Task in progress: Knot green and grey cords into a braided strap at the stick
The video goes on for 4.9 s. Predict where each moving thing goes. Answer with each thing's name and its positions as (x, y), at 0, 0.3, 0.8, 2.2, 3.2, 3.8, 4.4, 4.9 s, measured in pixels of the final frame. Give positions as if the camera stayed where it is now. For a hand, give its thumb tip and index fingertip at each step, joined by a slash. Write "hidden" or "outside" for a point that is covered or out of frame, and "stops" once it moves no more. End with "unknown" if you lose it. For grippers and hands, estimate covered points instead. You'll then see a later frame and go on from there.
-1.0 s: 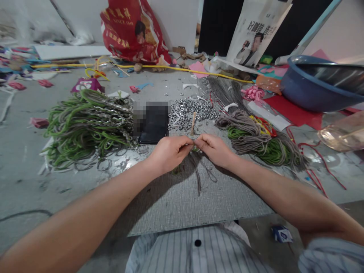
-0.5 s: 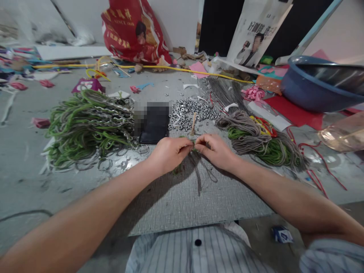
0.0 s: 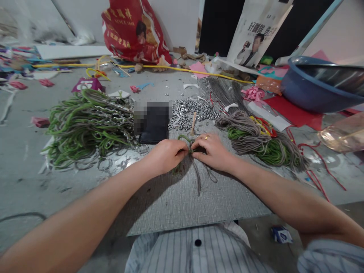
left hand: (183, 152)/(187, 156) (183, 153)/(185, 156) (185, 149)/(188, 153) (190, 147)/(192, 150) (186, 152)/(186, 154) stops
right hand: (192, 154)/(192, 151) (194, 154)/(193, 151) (192, 153)/(191, 145) (194, 145)/(197, 152) (194, 154)/(192, 150) (193, 154)/(191, 150) (198, 150)/(197, 152) (195, 150)/(195, 152)

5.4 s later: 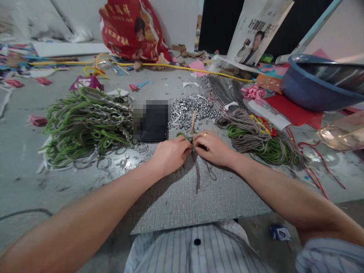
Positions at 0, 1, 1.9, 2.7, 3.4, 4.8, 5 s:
left hand: (188, 149)/(188, 151) (191, 151)/(191, 149) (191, 151)/(191, 149) (184, 155)/(180, 154) (173, 151)/(171, 153) (189, 152)/(189, 149) (188, 153)/(189, 149)
right hand: (195, 147)/(196, 151) (201, 147)/(201, 150) (201, 145)/(200, 148) (199, 147)/(199, 148) (210, 146)/(209, 148) (202, 147)/(202, 148) (203, 147)/(200, 145)

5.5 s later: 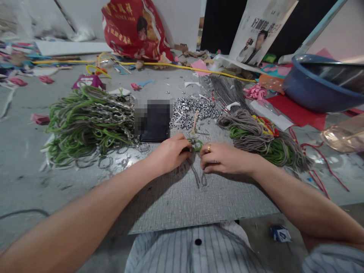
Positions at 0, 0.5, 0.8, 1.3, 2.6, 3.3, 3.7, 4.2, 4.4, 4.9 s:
left hand: (188, 153)/(191, 150) (191, 154)/(193, 153) (191, 153)/(193, 151) (192, 152)/(193, 153) (192, 152)/(193, 150) (184, 148)/(190, 149) (184, 148)/(190, 149) (190, 153)/(194, 156) (194, 150)/(191, 154) (190, 145)/(191, 147)
right hand: (204, 172)/(203, 170) (197, 142)/(197, 145) (197, 149)/(193, 149) (196, 150)/(199, 152) (206, 176)/(195, 138) (194, 180)/(193, 173) (193, 180)/(208, 171) (199, 162)/(199, 162) (198, 148)/(198, 150) (195, 145)/(196, 144)

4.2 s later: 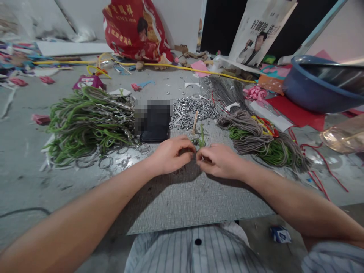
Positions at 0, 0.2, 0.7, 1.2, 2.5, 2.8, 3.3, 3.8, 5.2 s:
left hand: (190, 154)/(194, 156) (194, 150)/(190, 155) (190, 145)/(190, 147) (188, 147)/(193, 147) (192, 152)/(190, 153) (192, 156)/(192, 151) (186, 153)/(192, 151) (185, 153)/(191, 150) (198, 165)/(189, 137)
right hand: (199, 162)/(199, 163) (198, 149)/(198, 150) (195, 146)/(196, 144) (194, 155)/(194, 153) (195, 171)/(198, 174) (199, 152)/(198, 147) (200, 153)/(198, 149) (196, 164)/(197, 163) (198, 158)/(205, 136)

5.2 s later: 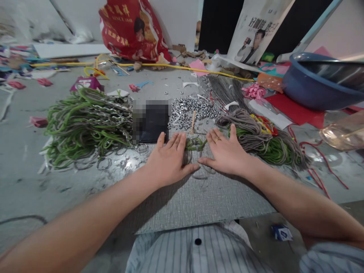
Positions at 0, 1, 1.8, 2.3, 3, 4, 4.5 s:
left hand: (197, 165)/(187, 136) (193, 152)/(194, 133) (195, 157)/(195, 150) (191, 158)/(193, 152) (192, 170)/(195, 160) (187, 147)/(185, 148) (173, 152)/(177, 153)
right hand: (197, 157)/(204, 136) (201, 146)/(195, 134) (200, 154)/(197, 148) (200, 154)/(197, 149) (202, 159)/(199, 156) (201, 145)/(201, 146) (207, 143)/(208, 146)

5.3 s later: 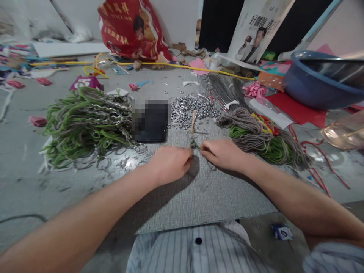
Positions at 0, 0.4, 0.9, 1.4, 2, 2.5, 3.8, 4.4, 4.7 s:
left hand: (189, 160)/(186, 162) (183, 170)/(180, 174) (188, 151)/(182, 149) (175, 153)/(186, 147) (188, 152)/(182, 144) (191, 151)/(183, 143) (187, 151)/(183, 152) (186, 152)/(183, 154) (189, 151)/(182, 150)
right hand: (202, 152)/(204, 152) (207, 157)/(207, 159) (201, 148)/(200, 142) (204, 146)/(206, 146) (200, 147)/(201, 143) (195, 150)/(197, 143) (194, 148)/(195, 145) (200, 151)/(202, 153) (200, 150)/(200, 146)

